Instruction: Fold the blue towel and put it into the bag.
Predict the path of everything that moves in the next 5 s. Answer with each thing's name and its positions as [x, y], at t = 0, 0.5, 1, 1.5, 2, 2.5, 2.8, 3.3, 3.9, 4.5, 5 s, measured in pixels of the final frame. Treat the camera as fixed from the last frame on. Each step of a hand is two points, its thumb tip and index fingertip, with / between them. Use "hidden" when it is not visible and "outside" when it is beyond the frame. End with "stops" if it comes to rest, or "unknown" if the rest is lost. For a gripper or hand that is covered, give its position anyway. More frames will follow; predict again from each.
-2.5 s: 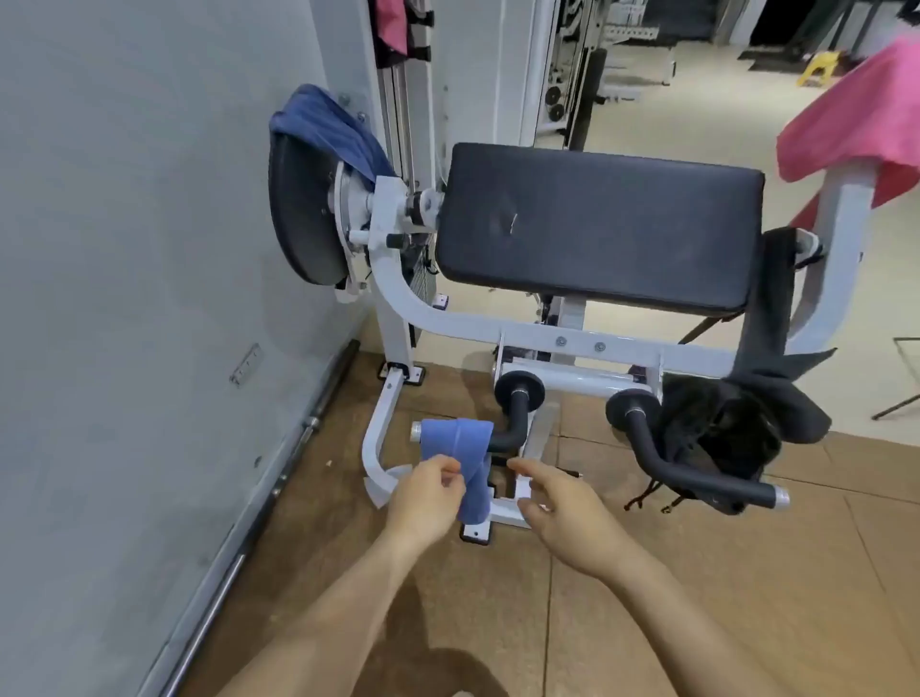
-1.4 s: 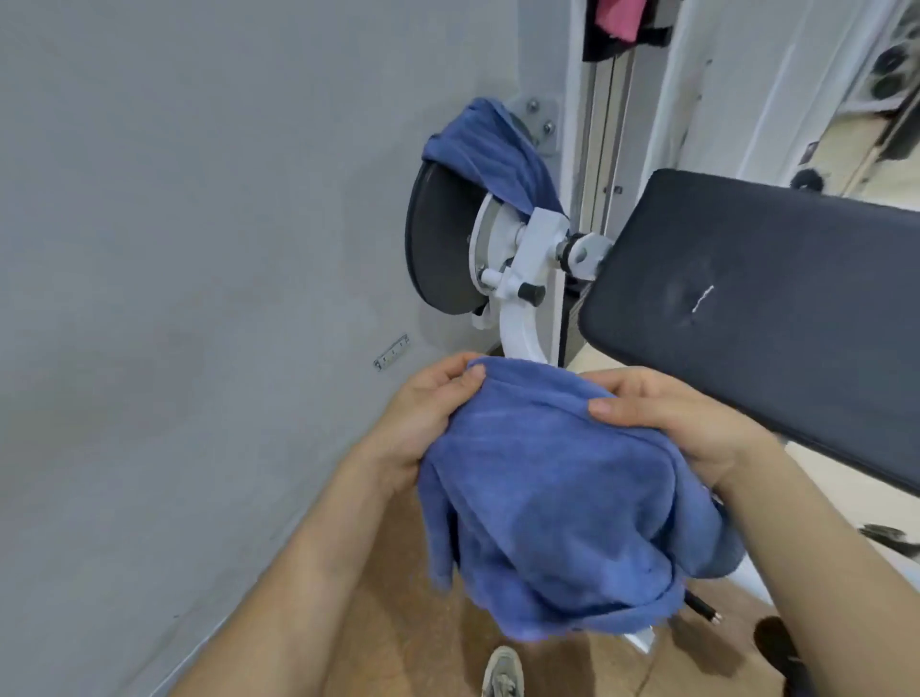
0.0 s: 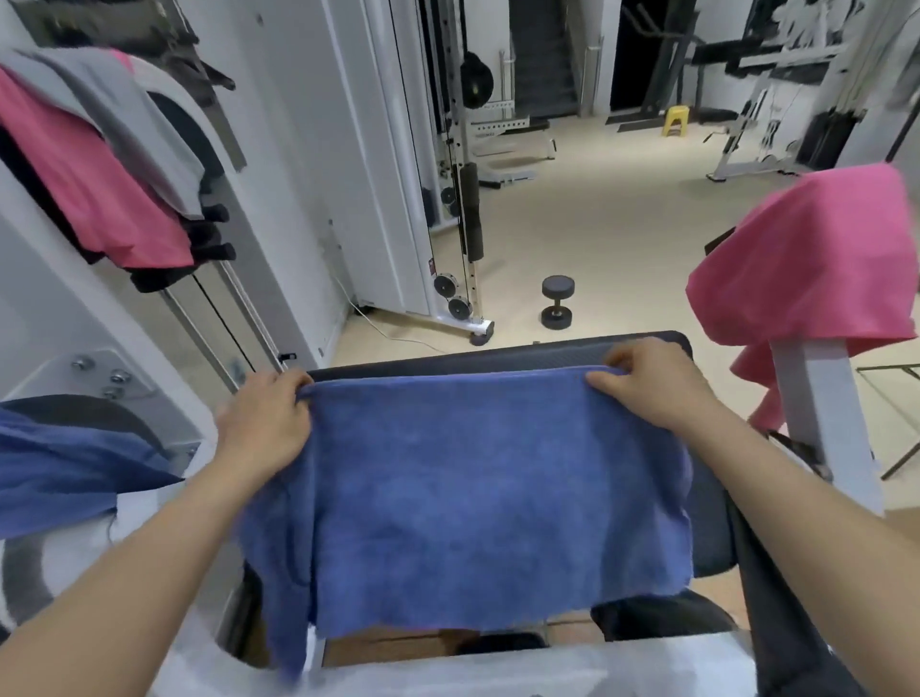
blue towel: [482, 503] [470, 476] [518, 472] [517, 463] [517, 472] [517, 471] [488, 469] [479, 461] [487, 463] [458, 458] [474, 451]
left hand: [295, 404]/[308, 392] [560, 427]/[566, 407] [575, 379]/[582, 383] [574, 380]/[590, 359] [478, 497]/[493, 447] [293, 464]/[292, 444] [260, 383]/[269, 378] [315, 466]/[321, 417] [300, 443]/[311, 393] [526, 520]/[541, 486] [672, 570]/[675, 564]
right hand: [587, 374]/[599, 379] [658, 466]/[692, 434] [687, 407]/[687, 409] [597, 406]/[623, 378] [545, 394]/[552, 362] [413, 416]/[421, 375] [424, 381]/[443, 367] [472, 368]/[463, 358] [494, 352]/[488, 344] [661, 505]/[675, 469] [715, 521]/[719, 485]

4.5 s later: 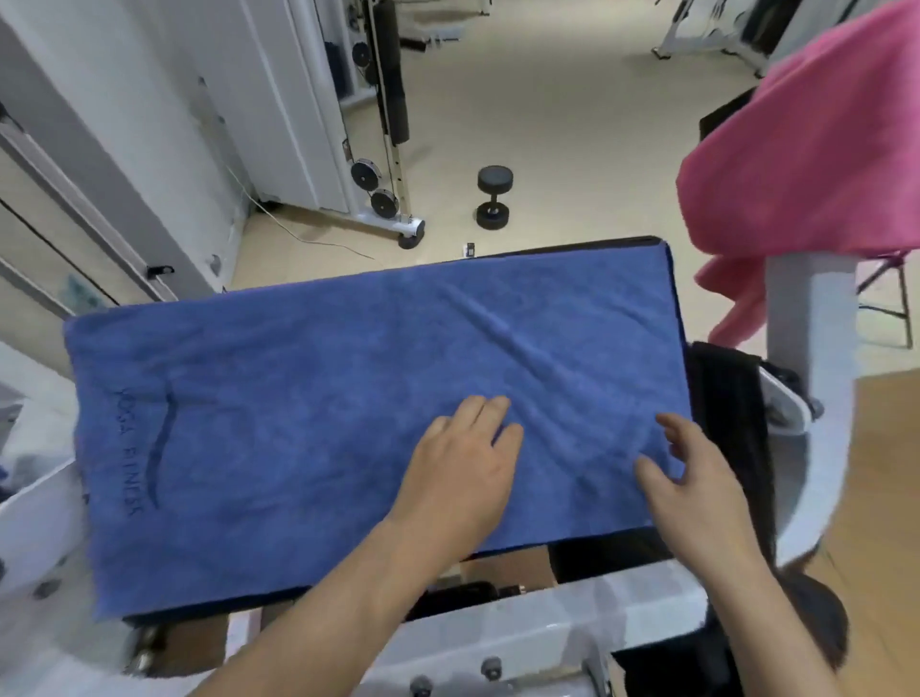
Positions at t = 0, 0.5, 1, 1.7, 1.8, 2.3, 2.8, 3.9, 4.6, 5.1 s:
blue towel: [388, 417] [409, 406] [429, 413] [366, 422] [336, 430] [292, 429] [280, 429] [322, 428] [408, 417] [401, 424]
left hand: [479, 486]/[497, 444] [641, 520]/[643, 512] [640, 456]/[655, 453] [415, 440]/[443, 438] [343, 457]/[378, 458] [66, 574]/[106, 559] [154, 581]/[89, 546] [464, 579]/[471, 577] [260, 520]/[246, 508] [270, 529]/[264, 512]
right hand: [638, 457]/[654, 411] [691, 465]/[696, 422] [664, 368]/[667, 403] [525, 243]/[509, 216] [440, 244]/[425, 216] [92, 349]/[72, 339] [253, 293]/[232, 255] [412, 254]/[419, 245] [222, 334]/[184, 292] [230, 351]/[194, 362]

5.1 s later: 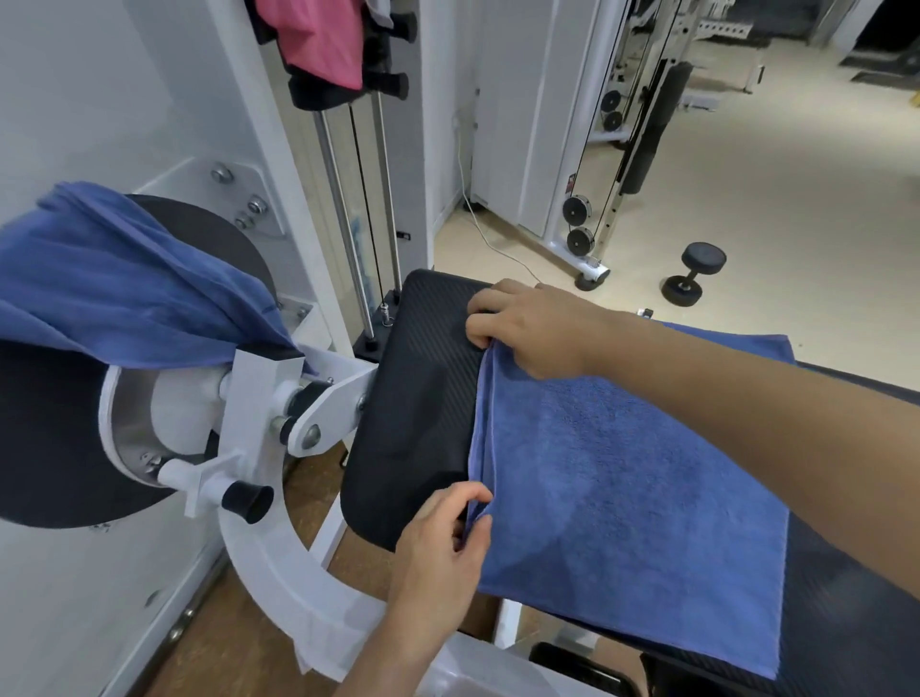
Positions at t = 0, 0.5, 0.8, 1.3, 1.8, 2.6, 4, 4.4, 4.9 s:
blue towel: [632, 481] [604, 492] [588, 491] [568, 539] outside [605, 524] [600, 499] [601, 502] [601, 508]
left hand: [491, 514]/[495, 497] [444, 494]/[453, 492] [417, 467]/[431, 479] [391, 463]/[432, 465] [360, 674]/[357, 676] [503, 352]/[535, 354] [452, 483]/[435, 450] [446, 483]/[442, 476] [462, 489]/[444, 486]
right hand: [521, 346]/[489, 342] [546, 341]/[530, 351] [599, 354]/[589, 368] [699, 401]/[705, 407] outside [800, 435]/[810, 460] [726, 596]/[755, 606] [735, 615]/[750, 584] [725, 566]/[750, 571]

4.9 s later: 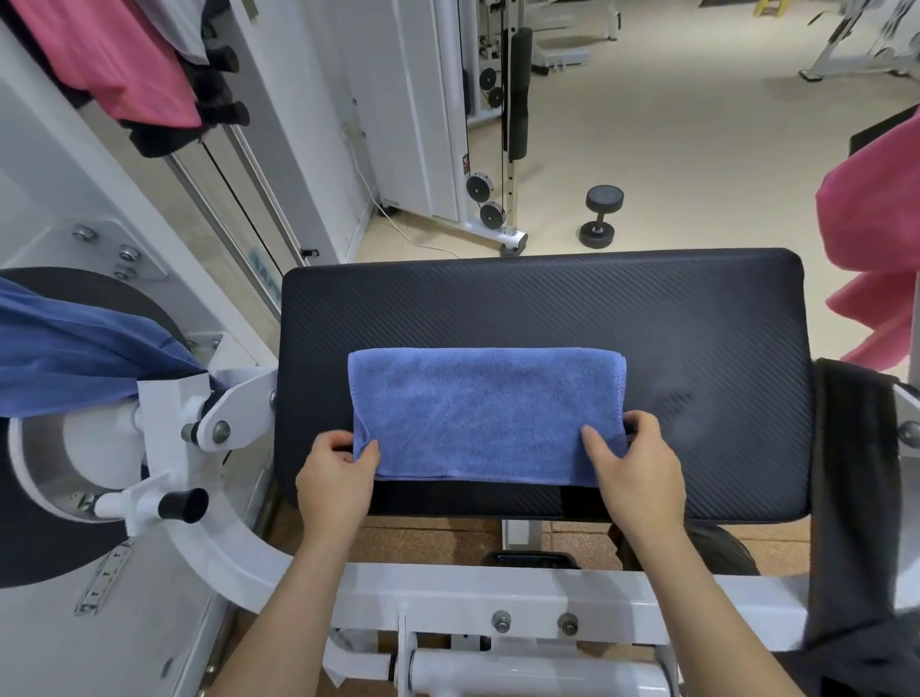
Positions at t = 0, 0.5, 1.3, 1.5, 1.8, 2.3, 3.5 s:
blue towel: [489, 415] [510, 429] [538, 395] [537, 393] [522, 413] [520, 389] [462, 430]
left hand: [374, 439]/[359, 441] [453, 543]/[457, 505] [476, 498]/[485, 494] [498, 499]/[497, 508] [533, 518]/[525, 527] [473, 344]/[472, 339] [411, 494]/[423, 482]
right hand: [589, 427]/[614, 426] [617, 353]/[626, 348] [529, 518]/[516, 495] [543, 525]/[527, 493] [573, 574]/[557, 523] [547, 335]/[549, 341] [519, 482]/[506, 470]

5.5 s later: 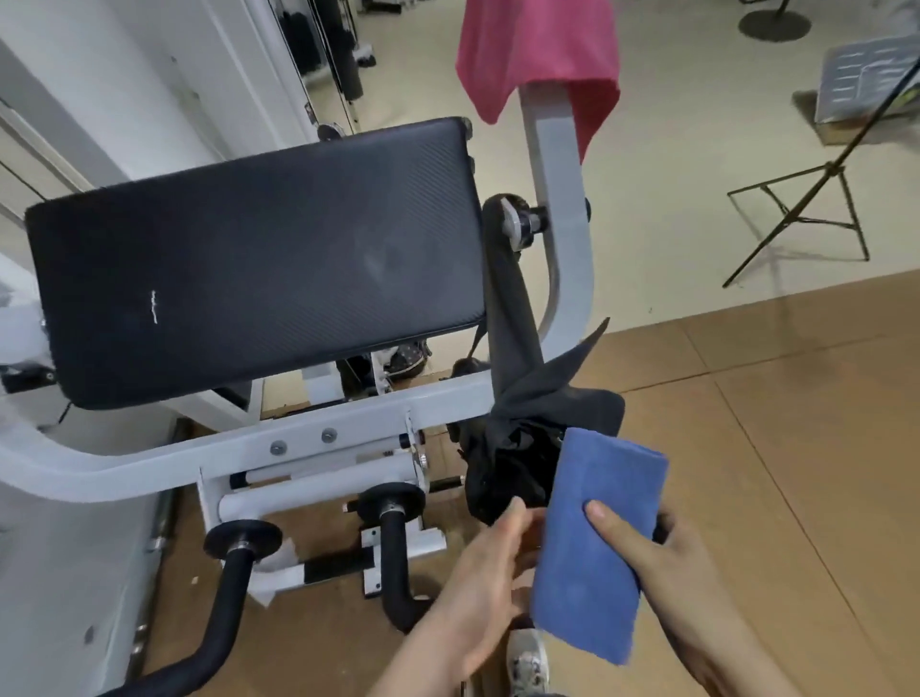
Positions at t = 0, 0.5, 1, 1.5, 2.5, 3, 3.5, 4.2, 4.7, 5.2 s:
blue towel: [598, 543] [534, 477] [597, 435] [653, 436] [635, 359] [626, 351] [634, 333] [663, 328] [622, 287] [670, 326]
black canvas bag: [525, 446] [522, 441] [542, 462] [584, 486] [613, 502] [622, 498] [643, 501] [669, 479] [637, 498] [652, 503]
left hand: [532, 504]/[572, 519] [496, 450]/[495, 463] [494, 455]/[491, 447] [520, 399]/[545, 415] [644, 436]/[660, 438] [585, 442]/[620, 448] [674, 469]/[668, 481] [579, 436]/[558, 346] [596, 357]/[602, 392] [575, 371]/[581, 380]
right hand: [578, 508]/[580, 507] [536, 470]/[536, 467] [584, 470]/[576, 457] [694, 557]/[703, 531] [598, 452]/[617, 407] [621, 403]/[633, 405] [633, 405]/[643, 385] [678, 394]/[687, 379] [614, 428]/[614, 343] [673, 380]/[671, 367]

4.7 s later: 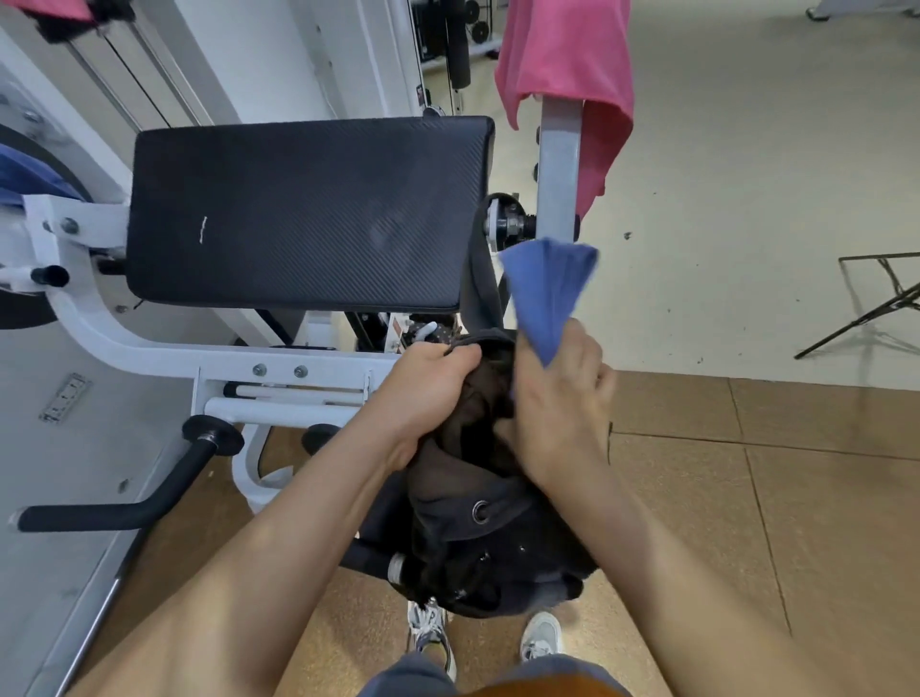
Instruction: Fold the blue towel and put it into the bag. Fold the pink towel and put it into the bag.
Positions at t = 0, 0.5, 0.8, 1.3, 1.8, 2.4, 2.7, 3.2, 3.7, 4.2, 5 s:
blue towel: [548, 299] [513, 330] [497, 366] [479, 398] [474, 408] hidden hidden hidden hidden hidden hidden
black canvas bag: [489, 489] [489, 493] [481, 483] [476, 476] [469, 466] [477, 463] [491, 449] [522, 453] [556, 436] [497, 394] hidden
left hand: [478, 349]/[482, 384] [459, 357]/[471, 369] [440, 359]/[454, 368] [433, 355]/[434, 352] [430, 361]/[431, 355] [436, 374]/[446, 378] [413, 390]/[406, 387] [449, 422]/[432, 403] [495, 446]/[514, 440] [320, 446]/[342, 441] outside
right hand: [504, 426]/[527, 349] [509, 379]/[494, 363] [487, 407]/[515, 353] [461, 452]/[462, 457] [444, 430]/[467, 355] [512, 454]/[563, 420] [535, 423]/[552, 367] [563, 412]/[549, 375] [600, 439]/[592, 398] [498, 460]/[474, 450] outside

